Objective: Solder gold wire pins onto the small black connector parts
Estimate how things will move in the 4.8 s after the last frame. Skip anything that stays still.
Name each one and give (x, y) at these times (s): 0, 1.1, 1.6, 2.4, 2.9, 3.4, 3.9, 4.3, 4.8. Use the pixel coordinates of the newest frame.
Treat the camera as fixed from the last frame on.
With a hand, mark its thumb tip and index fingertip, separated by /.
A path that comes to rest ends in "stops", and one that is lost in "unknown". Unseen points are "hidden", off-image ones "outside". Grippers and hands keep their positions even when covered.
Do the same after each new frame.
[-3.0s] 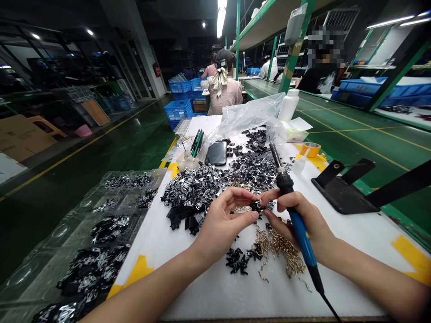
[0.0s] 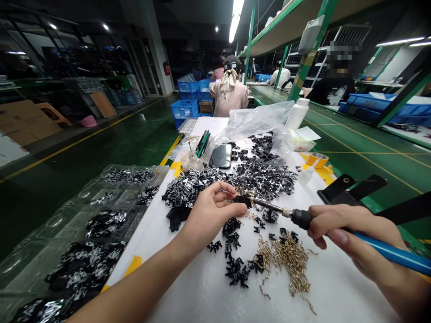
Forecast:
blue-handled soldering iron: (343, 232) (339, 235) (337, 235) (333, 231) (343, 238) (339, 237) (339, 235) (352, 229) (306, 224)
black and silver connector assembly: (242, 201) (240, 200) (241, 202) (239, 198) (237, 197) (238, 197) (238, 198) (237, 195) (268, 229)
left hand: (249, 205)/(233, 197) (243, 205)/(230, 200) (245, 206)/(229, 202) (245, 198)/(224, 200) (240, 199)/(222, 199) (241, 201)/(222, 200) (240, 202)/(220, 201) (239, 199)/(221, 198) (255, 237)/(257, 244)
right hand: (324, 229)/(317, 244) (318, 232)/(312, 245) (318, 232)/(312, 245) (317, 230)/(308, 242) (324, 237)/(316, 248) (320, 234)/(311, 246) (322, 229)/(313, 244) (335, 220)/(320, 231) (277, 241)/(297, 230)

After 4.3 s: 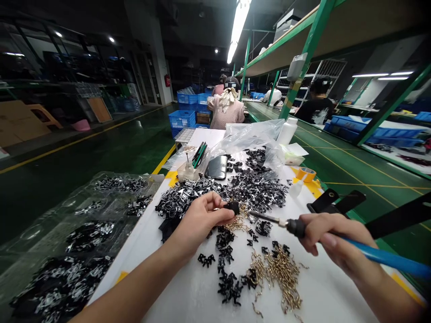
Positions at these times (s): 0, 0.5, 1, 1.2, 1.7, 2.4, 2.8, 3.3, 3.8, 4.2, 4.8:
blue-handled soldering iron: (335, 241) (297, 237) (294, 239) (312, 216) (280, 214) (293, 225) (287, 233) (287, 238) (310, 227) (297, 238) (297, 240)
black and silver connector assembly: (232, 207) (262, 242) (259, 228) (244, 215) (240, 212) (256, 255) (257, 254) (257, 254) (252, 228) (258, 230) (257, 228)
left hand: (235, 211)/(217, 210) (249, 249)/(251, 257) (260, 237)/(256, 219) (249, 219)/(244, 208) (246, 214)/(242, 207) (262, 244)/(250, 233) (261, 250)/(260, 243) (264, 244)/(262, 225) (261, 238)/(259, 211) (260, 240)/(260, 214) (255, 240)/(265, 222)
right hand: (321, 233)/(309, 243) (270, 253)/(289, 242) (266, 240)/(283, 235) (284, 212)/(297, 214) (267, 206)/(272, 211) (273, 222)/(286, 227) (270, 233)/(281, 239) (269, 233)/(274, 237) (276, 232)/(297, 231) (268, 243)/(286, 239) (269, 243)/(285, 240)

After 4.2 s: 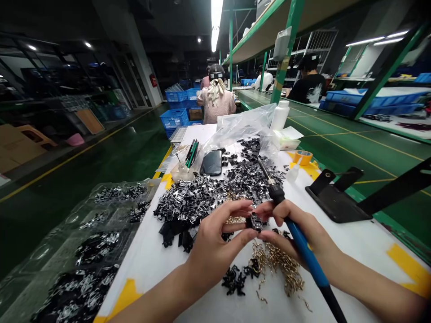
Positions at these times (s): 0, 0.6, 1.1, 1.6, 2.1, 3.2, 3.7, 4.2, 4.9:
blue-handled soldering iron: (292, 226) (292, 228) (295, 227) (296, 227) (291, 229) (284, 231) (289, 230) (287, 231) (284, 236)
left hand: (254, 233)/(253, 207) (250, 234)/(258, 215) (247, 231)/(253, 217) (247, 229)/(249, 219) (251, 228)/(255, 211) (251, 222)/(252, 209) (251, 223)/(251, 211) (251, 224)/(250, 212) (250, 223)/(246, 212)
right hand: (264, 234)/(281, 229) (264, 234)/(280, 229) (267, 231)/(283, 230) (270, 227)/(284, 230) (269, 226)/(281, 228) (266, 225)/(272, 228) (264, 228)/(274, 229) (266, 227)/(274, 229) (263, 231)/(269, 232)

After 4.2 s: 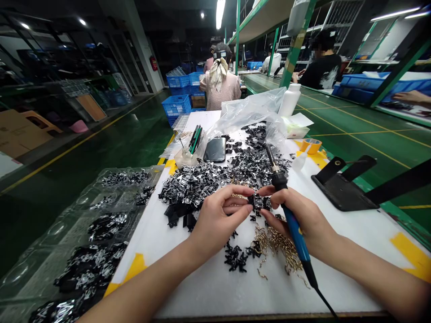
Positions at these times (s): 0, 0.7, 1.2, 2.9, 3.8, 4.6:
blue-handled soldering iron: (290, 215) (287, 219) (289, 223) (289, 225) (286, 207) (290, 206)
black and silver connector assembly: (256, 202) (254, 204) (254, 209) (248, 205) (252, 210) (258, 211)
left hand: (254, 207)/(253, 196) (253, 207)/(249, 197) (255, 209)/(250, 199) (251, 208)/(242, 204) (255, 216)/(242, 215) (260, 214)/(239, 214)
right hand: (269, 211)/(277, 213) (266, 215)/(272, 216) (269, 215)/(273, 221) (271, 217)/(270, 225) (260, 212)/(274, 209) (264, 213)/(278, 208)

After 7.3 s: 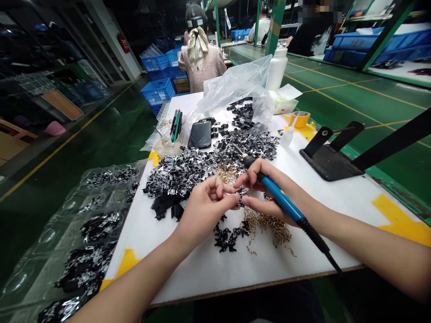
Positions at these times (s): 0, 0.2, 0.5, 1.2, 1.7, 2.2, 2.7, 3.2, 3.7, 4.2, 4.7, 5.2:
blue-handled soldering iron: (267, 182) (266, 183) (264, 183) (282, 177) (281, 176) (279, 179) (272, 185) (267, 187) (267, 187) (273, 183) (270, 183) (269, 180)
black and silver connector assembly: (241, 195) (242, 196) (242, 196) (239, 199) (238, 207) (237, 211) (239, 207) (240, 207) (239, 207) (240, 202) (241, 201) (244, 200)
left hand: (241, 194)/(218, 200) (241, 195)/(218, 200) (241, 196)/(218, 200) (236, 197)/(214, 194) (237, 202)/(219, 194) (238, 209)/(221, 198) (236, 204)/(217, 195) (239, 205)/(216, 199) (237, 204)/(211, 204) (237, 202)/(214, 204) (243, 199)/(214, 205) (243, 199)/(214, 204)
right hand: (245, 202)/(256, 186) (247, 203)/(255, 188) (247, 203)/(253, 186) (258, 189)/(270, 182) (256, 186)/(270, 180) (255, 188)/(267, 183) (249, 204)/(264, 193) (246, 209)/(260, 195) (246, 209)/(262, 197) (249, 200)/(265, 189) (247, 202)/(261, 188) (249, 197)/(261, 185)

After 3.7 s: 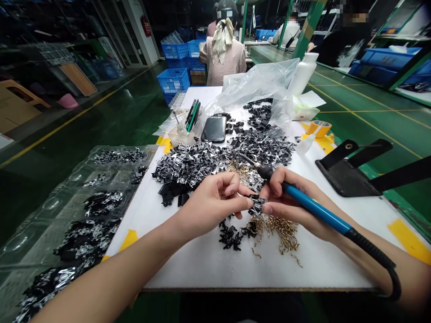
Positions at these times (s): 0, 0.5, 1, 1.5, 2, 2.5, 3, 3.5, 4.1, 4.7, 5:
blue-handled soldering iron: (290, 189) (297, 186) (292, 186) (291, 182) (293, 182) (296, 182) (287, 187) (287, 188) (300, 183) (280, 213) (295, 210)
black and silver connector assembly: (257, 205) (257, 200) (258, 199) (261, 199) (262, 199) (261, 197) (259, 196) (260, 194) (260, 194) (253, 202) (259, 199)
left hand: (255, 201)/(227, 197) (255, 200)/(229, 198) (261, 198)/(228, 199) (261, 197)/(228, 198) (262, 198)/(228, 198) (257, 198)/(227, 197) (257, 196)/(226, 195) (257, 196)/(225, 196) (256, 194)/(224, 194) (252, 195)/(235, 197) (257, 208)/(241, 193)
right hand: (263, 208)/(280, 198) (268, 199)/(286, 191) (264, 202)/(280, 190) (267, 197)/(282, 187) (267, 196)/(279, 185) (270, 197)/(284, 186) (264, 204)/(276, 190) (263, 202)/(273, 190) (271, 196)/(286, 186) (267, 208)/(269, 216) (266, 207)/(281, 209)

